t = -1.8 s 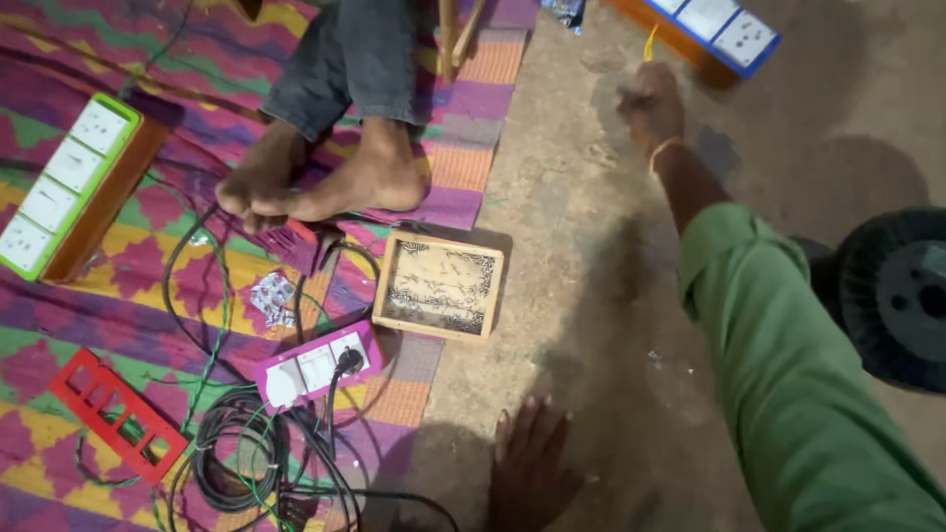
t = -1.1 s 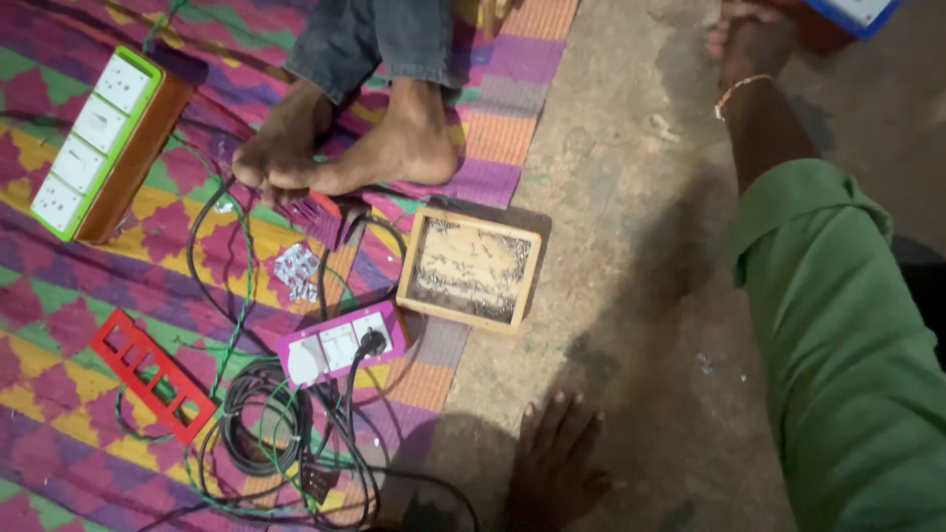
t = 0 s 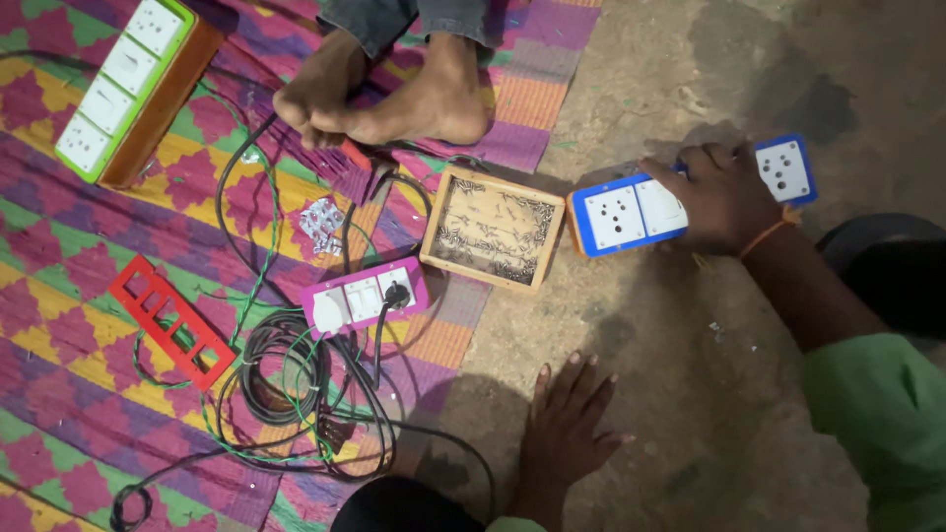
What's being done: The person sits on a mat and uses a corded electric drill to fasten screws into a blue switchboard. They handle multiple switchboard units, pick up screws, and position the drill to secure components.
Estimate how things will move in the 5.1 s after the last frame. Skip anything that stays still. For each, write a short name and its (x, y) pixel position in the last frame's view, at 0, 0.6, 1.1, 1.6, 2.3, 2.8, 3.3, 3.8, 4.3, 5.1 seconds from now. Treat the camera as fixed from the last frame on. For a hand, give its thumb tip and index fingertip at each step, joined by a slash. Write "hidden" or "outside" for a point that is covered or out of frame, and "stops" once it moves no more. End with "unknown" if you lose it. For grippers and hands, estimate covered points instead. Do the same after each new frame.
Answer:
blue switchboard with white sockets and switches: (692, 198) (680, 199) (578, 223) outside outside outside outside outside outside outside
left hand: (626, 440)/(611, 381) (576, 479)/(563, 421) outside outside outside outside outside outside outside outside
right hand: (664, 250)/(645, 164) (645, 232)/(633, 159) (628, 285)/(615, 185) outside outside outside outside outside (252, 497)/(221, 453) (308, 495)/(270, 457)

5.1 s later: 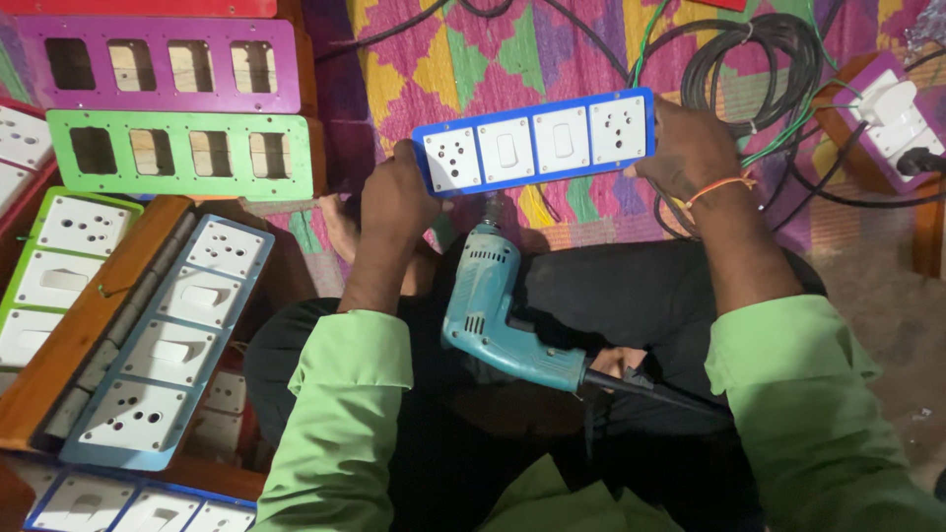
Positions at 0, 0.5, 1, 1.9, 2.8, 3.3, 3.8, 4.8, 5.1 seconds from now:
left hand: (448, 203)/(410, 154) (450, 203)/(412, 163) (443, 205)/(408, 154) (441, 204)/(414, 109) stops
right hand: (630, 176)/(639, 110) (629, 175)/(643, 111) (628, 175)/(650, 119) (631, 179)/(657, 118) (624, 178)/(646, 115) (628, 177)/(648, 112) (630, 178)/(652, 111) (627, 178)/(662, 118) (629, 175)/(663, 119)

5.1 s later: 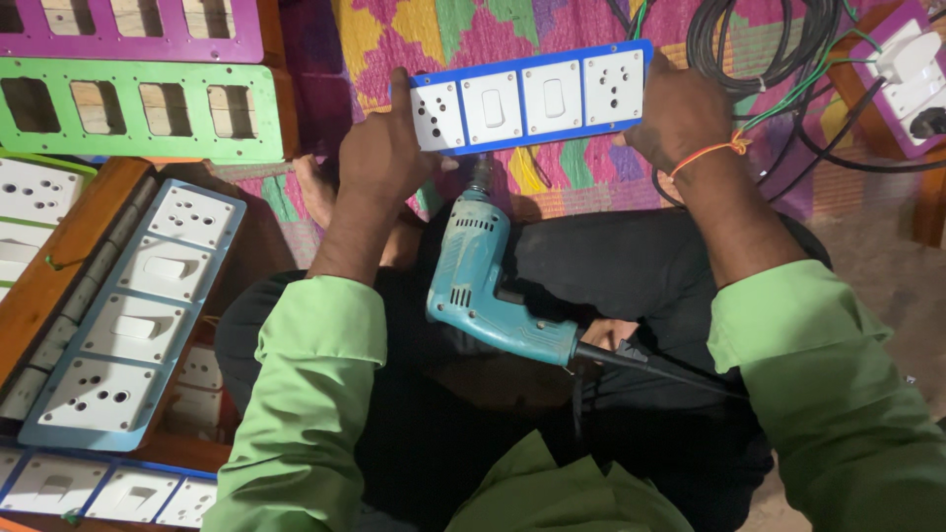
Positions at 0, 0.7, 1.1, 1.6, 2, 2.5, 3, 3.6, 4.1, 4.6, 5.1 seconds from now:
blue switchboard with white sockets and switches: (523, 100) (521, 105) (523, 104) (525, 104) (518, 98) (500, 98) (500, 98) (506, 98) (505, 98) (501, 96) (509, 95)
wooden tray of screws: hidden hidden hidden hidden outside outside outside (935, 195) stops
left hand: (450, 163)/(389, 65) (447, 166)/(392, 67) (448, 166)/(390, 66) (446, 170)/(393, 68) (439, 163)/(384, 61) (432, 165)/(382, 61) (431, 167)/(382, 64) (433, 166)/(382, 63) stops
right hand: (622, 140)/(661, 78) (627, 147)/(643, 32) (626, 146)/(641, 32) (628, 146)/(642, 34) (643, 114)/outside outside outside (867, 181)/(892, 179) (895, 170)/(893, 182) outside (792, 172)/(784, 204)

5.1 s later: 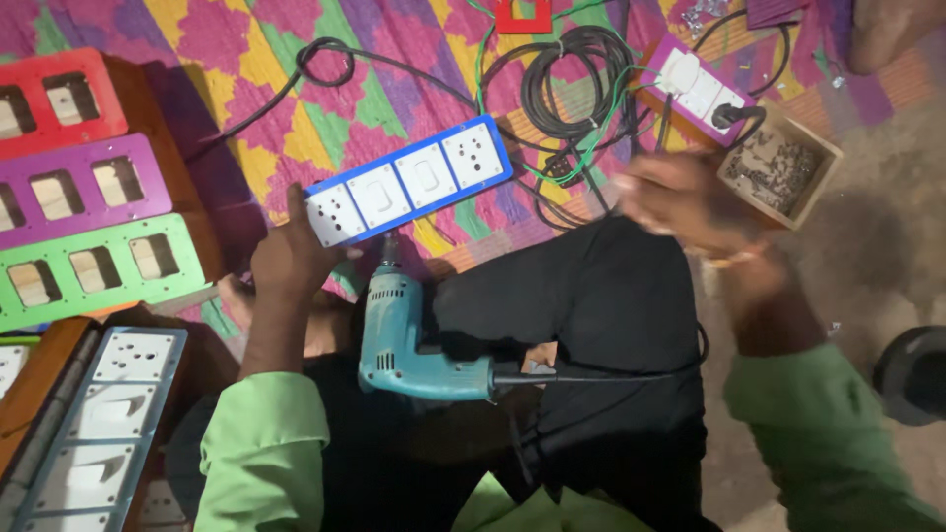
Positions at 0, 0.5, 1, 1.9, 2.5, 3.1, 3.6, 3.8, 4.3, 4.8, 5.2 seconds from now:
right hand: (627, 187)/(637, 212) (500, 152)/(500, 145) (498, 162)/(500, 161) (493, 184)/(495, 181) (488, 189)/(495, 183) (493, 182)/(495, 185) (496, 180)/(494, 180) (491, 182)/(498, 180) (494, 179)/(506, 176) (495, 178)/(505, 175) (513, 149)/(521, 154)

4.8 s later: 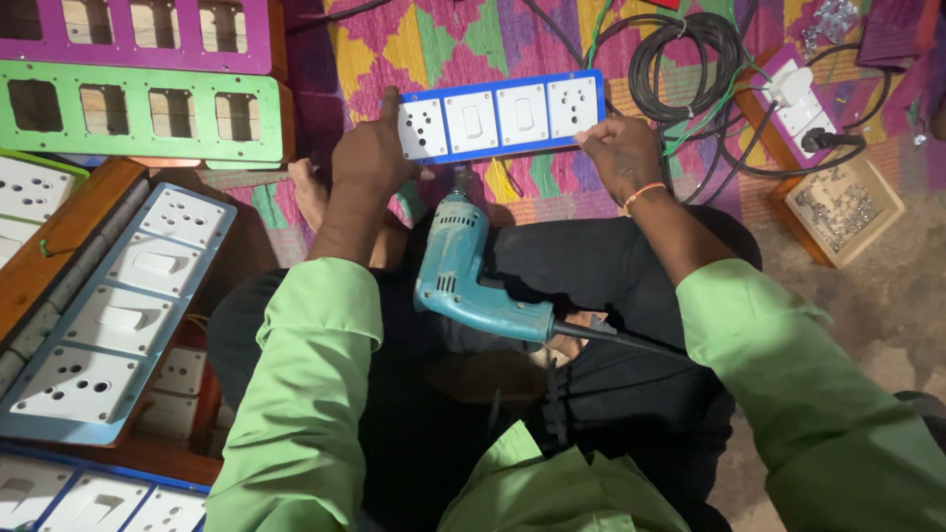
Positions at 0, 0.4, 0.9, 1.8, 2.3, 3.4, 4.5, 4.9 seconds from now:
right hand: (577, 139)/(586, 140) (604, 114)/(606, 122) (593, 132)/(594, 124) (577, 145)/(599, 132) (583, 139)/(597, 125) (578, 147)/(600, 128) (647, 91)/(643, 74) (640, 92)/(634, 72)

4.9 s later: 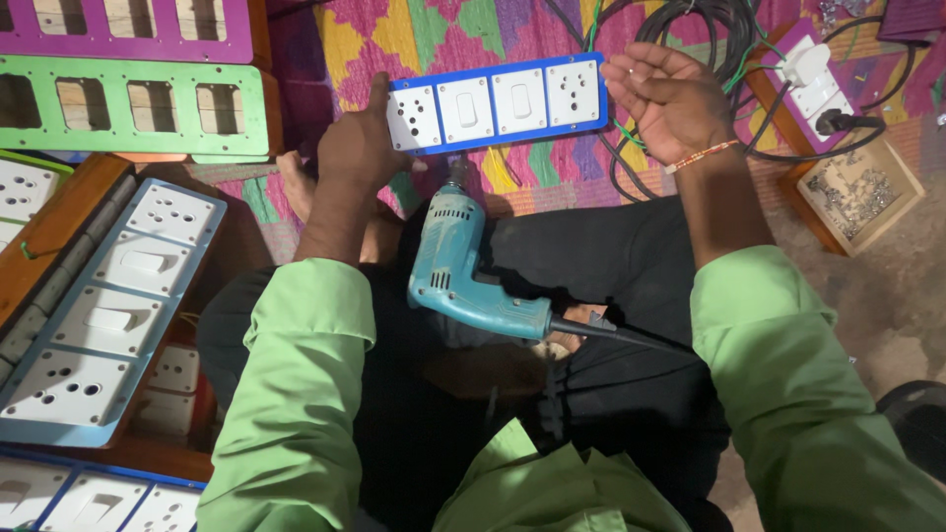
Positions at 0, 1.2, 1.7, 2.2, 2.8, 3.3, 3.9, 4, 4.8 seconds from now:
handful of small screws: (633, 71) hidden hidden hidden hidden hidden (456, 91) (451, 90) (460, 82)
right hand: (639, 73)/(633, 51) (588, 50)/(582, 29) (589, 49)/(577, 34) (578, 61)/(581, 47) (620, 13)/(617, 10) (577, 8)/(587, 10) (438, 75)/(425, 64) (431, 73)/(424, 63) (448, 54)/(441, 53)

